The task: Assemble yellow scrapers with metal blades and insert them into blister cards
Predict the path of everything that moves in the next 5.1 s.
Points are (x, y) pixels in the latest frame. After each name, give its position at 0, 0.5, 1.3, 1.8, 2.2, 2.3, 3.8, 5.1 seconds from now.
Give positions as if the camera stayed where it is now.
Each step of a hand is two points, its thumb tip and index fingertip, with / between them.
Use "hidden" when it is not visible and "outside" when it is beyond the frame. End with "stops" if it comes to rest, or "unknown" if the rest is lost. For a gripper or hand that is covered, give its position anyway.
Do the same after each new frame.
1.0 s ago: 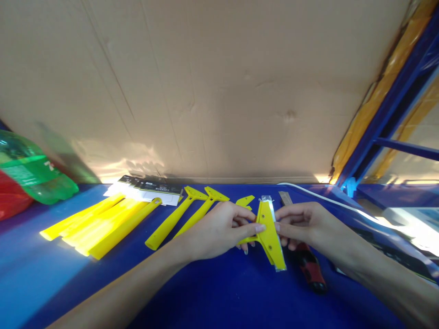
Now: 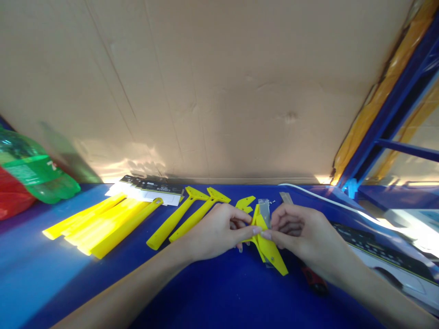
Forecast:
yellow scraper with long handle: (251, 239) (250, 237) (247, 231) (247, 230) (250, 233) (251, 235) (250, 244) (249, 238)
yellow clamp plate: (271, 245) (270, 242) (270, 230) (267, 228) (267, 230) (268, 231) (266, 242) (268, 240)
metal scraper blade: (266, 228) (267, 229) (275, 234) (272, 234) (275, 234) (276, 234) (275, 243) (276, 239)
left hand: (264, 229)/(257, 242) (263, 227)/(254, 236) (268, 237)/(256, 243) (266, 233)/(253, 245) (268, 231)/(255, 240) (269, 231)/(255, 240) (267, 242)/(261, 248) (265, 242)/(265, 208)
right hand: (257, 235)/(271, 230) (256, 229)/(271, 224) (255, 226)/(272, 228) (265, 220)/(267, 225) (267, 219)/(269, 224) (265, 222)/(269, 224) (259, 242)/(271, 233) (264, 238)/(264, 240)

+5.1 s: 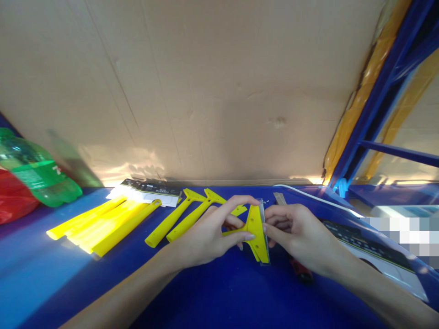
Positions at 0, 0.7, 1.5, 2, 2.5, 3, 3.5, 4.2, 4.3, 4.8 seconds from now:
yellow scraper with long handle: (240, 233) (239, 239) (236, 241) (238, 242) (235, 234) (234, 227) (235, 234) (239, 234) (238, 234) (236, 231)
yellow clamp plate: (257, 234) (254, 231) (252, 237) (252, 245) (252, 236) (252, 228) (256, 233) stops
left hand: (255, 236)/(256, 206) (250, 224)/(245, 224) (255, 220)/(246, 219) (257, 233)/(250, 232) (257, 248)/(251, 219) (256, 238)/(248, 216) (259, 245)/(250, 219) (258, 234)/(237, 252) stops
right hand: (253, 231)/(254, 233) (252, 228)/(265, 234) (248, 234)/(260, 234) (251, 234)/(261, 233) (254, 227)/(258, 211) (256, 222)/(252, 224) (246, 230)/(263, 209) (247, 239)/(260, 228) (247, 237)/(262, 227) (245, 236)/(263, 225)

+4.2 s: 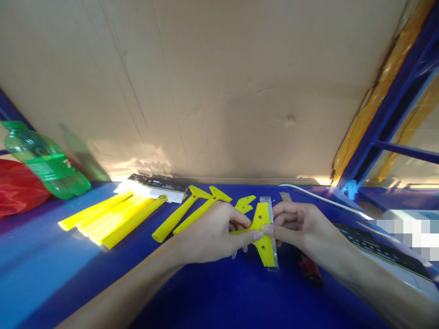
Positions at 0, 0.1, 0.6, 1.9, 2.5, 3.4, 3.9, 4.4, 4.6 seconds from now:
yellow scraper with long handle: (247, 232) (246, 233) (244, 230) (240, 227) (252, 236) (250, 241) (249, 240) (246, 232) (246, 233)
yellow clamp plate: (264, 235) (265, 234) (264, 232) (250, 228) (262, 239) (264, 244) (264, 242) (257, 233) (257, 233)
metal scraper blade: (272, 234) (273, 234) (273, 233) (259, 228) (271, 239) (273, 245) (272, 243) (264, 233) (264, 233)
left hand: (266, 233)/(244, 250) (263, 233)/(242, 248) (263, 231)/(245, 247) (250, 227)/(234, 244) (263, 237)/(244, 255) (264, 241)/(246, 258) (262, 239)/(248, 258) (256, 232)/(241, 250) (257, 232)/(241, 250)
right hand: (256, 238)/(268, 227) (256, 235)/(270, 226) (254, 234)/(271, 224) (271, 211)/(267, 214) (285, 225)/(279, 230) (262, 222)/(267, 215) (262, 208)/(263, 201) (285, 201)/(277, 202) (281, 201)/(272, 201)

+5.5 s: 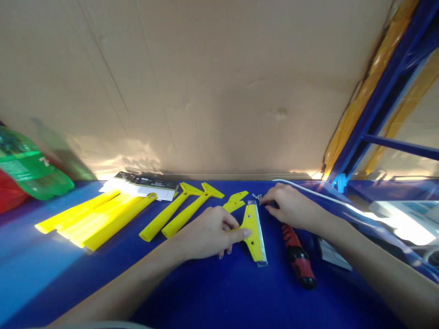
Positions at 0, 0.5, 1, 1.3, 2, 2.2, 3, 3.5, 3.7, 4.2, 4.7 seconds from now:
yellow scraper with long handle: (242, 232) (240, 231) (239, 231) (238, 230) (237, 228) (234, 231) (225, 234) (237, 234) (239, 235) (244, 221) (240, 224)
yellow clamp plate: (252, 232) (251, 233) (249, 232) (249, 232) (248, 229) (245, 226) (243, 223) (250, 231) (254, 233) (262, 226) (260, 228)
metal scraper blade: (261, 232) (258, 233) (257, 233) (257, 232) (256, 228) (250, 219) (249, 220) (259, 231) (262, 234) (271, 226) (270, 229)
left hand: (253, 231)/(235, 249) (250, 232)/(231, 250) (249, 230)/(233, 248) (248, 231)/(232, 248) (250, 228)/(232, 245) (252, 227)/(232, 244) (253, 223)/(230, 241) (250, 229)/(233, 250) (254, 231)/(236, 251) (230, 234)/(257, 235) (230, 238)/(262, 241)
right hand: (268, 204)/(259, 205) (269, 208)/(265, 214) (269, 209)/(269, 217) (275, 213)/(269, 217) (263, 220)/(266, 225) (255, 232)/(259, 246) (259, 250)/(264, 262) (245, 216)/(251, 207) (239, 228)/(255, 228) (250, 215)/(264, 219) (252, 214)/(261, 221)

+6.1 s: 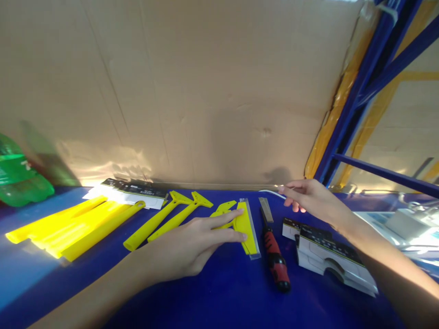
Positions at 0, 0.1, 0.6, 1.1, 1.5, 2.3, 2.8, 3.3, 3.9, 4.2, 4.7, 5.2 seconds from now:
yellow scraper with long handle: (228, 225) (230, 228) (231, 238) (232, 236) (230, 236) (230, 236) (224, 227) (227, 232) (208, 241) (195, 239) (184, 236) (186, 239)
yellow clamp plate: (245, 228) (247, 231) (250, 233) (249, 229) (247, 230) (247, 230) (242, 221) (247, 228) (240, 203) (228, 204) (213, 198) (216, 201)
metal scraper blade: (252, 228) (255, 231) (258, 233) (257, 229) (254, 229) (254, 230) (249, 220) (255, 228) (244, 198) (232, 199) (216, 192) (219, 196)
left hand: (215, 240)/(244, 242) (212, 243)/(245, 246) (203, 247)/(241, 252) (221, 241)/(242, 246) (221, 244)/(241, 247) (222, 246)/(238, 247) (205, 235)/(238, 237) (214, 242)/(246, 242) (234, 223)/(231, 205) (218, 219)/(218, 202) (208, 215)/(206, 198) (210, 219)/(209, 202)
right hand: (272, 189)/(278, 197) (274, 196)/(280, 201) (260, 221)/(254, 216) (241, 243)/(244, 239) (235, 241)/(240, 237) (236, 237)/(243, 240) (273, 192)/(271, 200) (273, 208)/(273, 210) (270, 215)/(281, 216) (258, 245)/(270, 235) (254, 209)/(252, 212) (254, 213)/(251, 216)

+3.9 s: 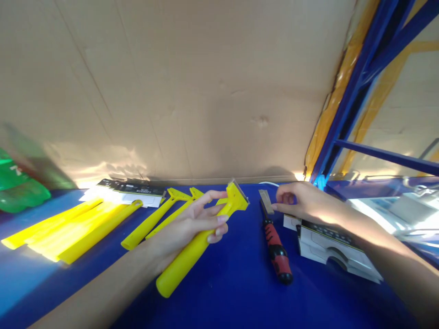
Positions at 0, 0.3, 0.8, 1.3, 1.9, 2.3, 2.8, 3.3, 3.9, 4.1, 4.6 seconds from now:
yellow scraper with long handle: (204, 238) (192, 236) (181, 234) (183, 236) (186, 239) (190, 241) (190, 242) (189, 243) (187, 245) (188, 245) (183, 254)
yellow clamp plate: (237, 196) (225, 198) (209, 193) (212, 196) (217, 199) (221, 202) (221, 202) (220, 203) (219, 203) (218, 203) (218, 207)
metal scraper blade: (241, 191) (229, 193) (212, 187) (215, 191) (220, 194) (225, 196) (225, 197) (224, 198) stops
left hand: (232, 218)/(228, 199) (215, 215)/(214, 197) (204, 211)/(202, 194) (206, 215)/(205, 197) (212, 217)/(209, 200) (214, 221)/(212, 201) (215, 222)/(211, 203) (216, 222)/(212, 204) (213, 222)/(209, 204) (213, 222)/(211, 204) (211, 228)/(210, 208)
right hand: (270, 207)/(281, 208) (259, 238)/(271, 227) (254, 202)/(252, 205) (253, 206)/(250, 209) (253, 207)/(250, 209) (251, 207)/(248, 209) (252, 209)/(245, 209) (251, 210)/(244, 215) (240, 210)/(236, 212) (229, 219)/(229, 219) (230, 215)/(234, 214)

